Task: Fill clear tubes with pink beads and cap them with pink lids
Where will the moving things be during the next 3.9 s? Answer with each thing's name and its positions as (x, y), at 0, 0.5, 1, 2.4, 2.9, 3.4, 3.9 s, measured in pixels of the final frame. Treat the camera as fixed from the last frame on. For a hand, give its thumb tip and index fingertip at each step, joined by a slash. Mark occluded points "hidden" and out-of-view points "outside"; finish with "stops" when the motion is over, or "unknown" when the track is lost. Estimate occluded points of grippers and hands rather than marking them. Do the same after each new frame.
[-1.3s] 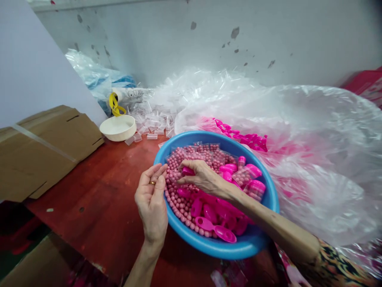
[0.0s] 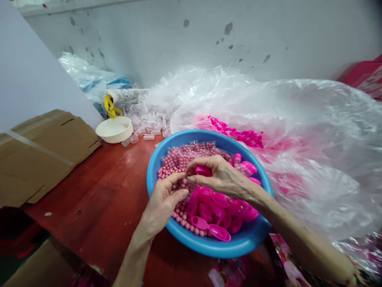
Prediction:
clear tube of pink beads: (184, 185) (188, 185) (194, 189) (189, 190) (184, 192) (190, 194) (186, 192)
pink oval lid: (204, 171) (208, 174) (211, 177) (196, 184) (190, 183) (195, 181) (190, 184)
left hand: (190, 190)/(192, 176) (189, 190)/(191, 174) (196, 193)/(196, 177) (200, 196)/(199, 184) (201, 192)/(201, 184) (196, 189)/(189, 173) (193, 192)/(192, 173)
right hand: (188, 178)/(186, 177) (200, 177)/(192, 178) (200, 164)/(194, 171) (206, 192)/(190, 178) (192, 200)/(189, 175) (208, 187)/(211, 171) (191, 204)/(184, 181)

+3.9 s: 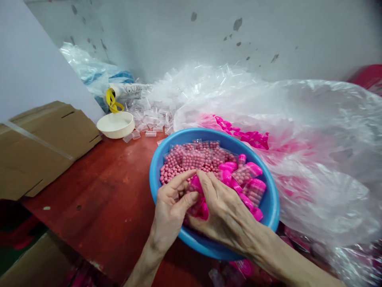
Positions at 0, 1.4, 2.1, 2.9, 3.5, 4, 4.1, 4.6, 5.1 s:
clear tube of pink beads: hidden hidden hidden (177, 173) (182, 177) (186, 185) stops
pink oval lid: hidden hidden hidden hidden (203, 163) (194, 177) (195, 179) (191, 180) (191, 178)
left hand: (199, 192)/(198, 172) (173, 177)/(174, 172) (159, 178)/(161, 172) (186, 174)/(184, 168) (190, 178)/(188, 169) (196, 183)/(197, 169) (198, 183)/(200, 175) (196, 185)/(201, 182) (195, 182)/(198, 170)
right hand: (196, 204)/(191, 180) (215, 182)/(200, 173) (173, 163)/(168, 161) (201, 191)/(201, 193) (218, 162)/(212, 162) (209, 171)/(212, 183) (208, 175)/(203, 181) (217, 199)/(193, 173) unknown

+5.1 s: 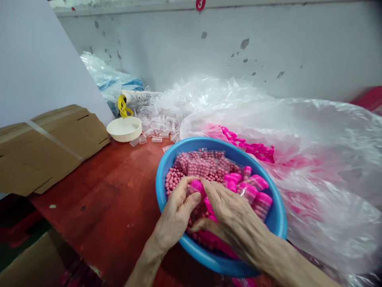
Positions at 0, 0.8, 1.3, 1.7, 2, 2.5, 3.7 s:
clear tube of pink beads: (193, 195) (191, 197) (193, 202) (190, 202) (191, 200) (189, 203) (232, 196)
pink oval lid: (197, 187) (194, 187) (195, 188) (190, 191) (197, 188) (192, 193) (236, 181)
left hand: (201, 191)/(204, 180) (194, 189)/(194, 179) (189, 189)/(193, 174) (192, 191)/(197, 179) (201, 197)/(199, 181) (197, 195)/(204, 191) (189, 172)/(189, 169)

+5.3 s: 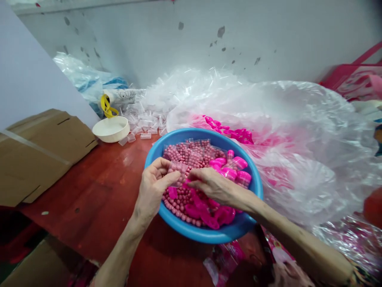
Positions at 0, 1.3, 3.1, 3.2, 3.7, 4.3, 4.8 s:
clear tube of pink beads: (177, 172) (188, 184) (192, 190) (192, 189) (190, 188) (190, 191) (188, 185)
pink oval lid: hidden (193, 177) (198, 183) (200, 181) (197, 181) (198, 184) (190, 177)
left hand: (181, 172)/(173, 170) (196, 184)/(194, 180) (199, 192)/(201, 193) (200, 192)/(202, 191) (200, 190)/(202, 190) (200, 192)/(204, 191) (196, 181)/(196, 180)

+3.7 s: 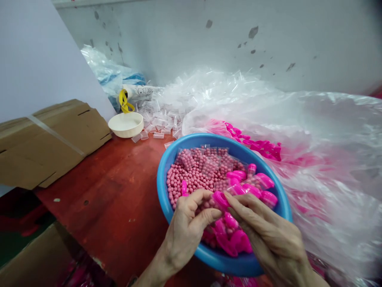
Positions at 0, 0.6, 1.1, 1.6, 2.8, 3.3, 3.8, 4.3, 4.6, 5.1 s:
clear tube of pink beads: (211, 205) (209, 207) (208, 201) (203, 199) (197, 205) (205, 212) (204, 205) (209, 211) (220, 170) (219, 174)
pink oval lid: (221, 199) (219, 202) (211, 192) (207, 190) (201, 195) (210, 199) (211, 195) (216, 199) (234, 164) (230, 169)
left hand: (222, 209)/(223, 209) (221, 211)/(225, 210) (219, 199)/(218, 196) (213, 195)/(213, 189) (207, 197)/(210, 196) (209, 191)/(215, 194) (219, 203)/(215, 185) (206, 187)/(212, 183) (193, 165)/(189, 159) (193, 167)/(196, 170)
right hand: (238, 212)/(225, 193) (235, 213)/(223, 196) (203, 212)/(212, 186) (198, 207)/(206, 184) (199, 215)/(199, 198) (203, 219)/(207, 185) (201, 217)/(206, 187) (204, 217)/(206, 203) (226, 166)/(224, 170) (230, 175)/(226, 168)

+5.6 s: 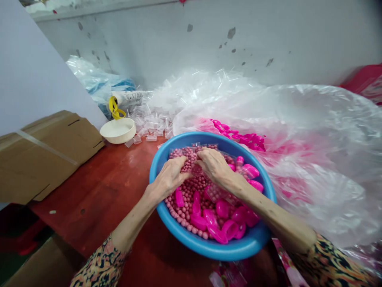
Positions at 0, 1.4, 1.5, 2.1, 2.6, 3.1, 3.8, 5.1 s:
clear tube of pink beads: (192, 166) (194, 193) (193, 193) (192, 197) (190, 200) (191, 202) (189, 199) (187, 199)
pink oval lid: hidden (206, 166) (209, 165) (202, 191) (194, 190) (195, 193) (195, 192) (192, 190)
left hand: (192, 174)/(192, 169) (200, 197)/(202, 193) (201, 198)/(202, 194) (203, 201)/(204, 195) (202, 202)/(204, 197) (202, 204)/(204, 202) (197, 198)/(198, 184) (186, 194)/(187, 174)
right hand: (199, 161)/(198, 165) (207, 185)/(207, 178) (209, 185)/(211, 176) (207, 186)/(211, 178) (199, 187)/(203, 186) (203, 195)/(200, 198) (188, 216)/(196, 195) (186, 219)/(189, 186)

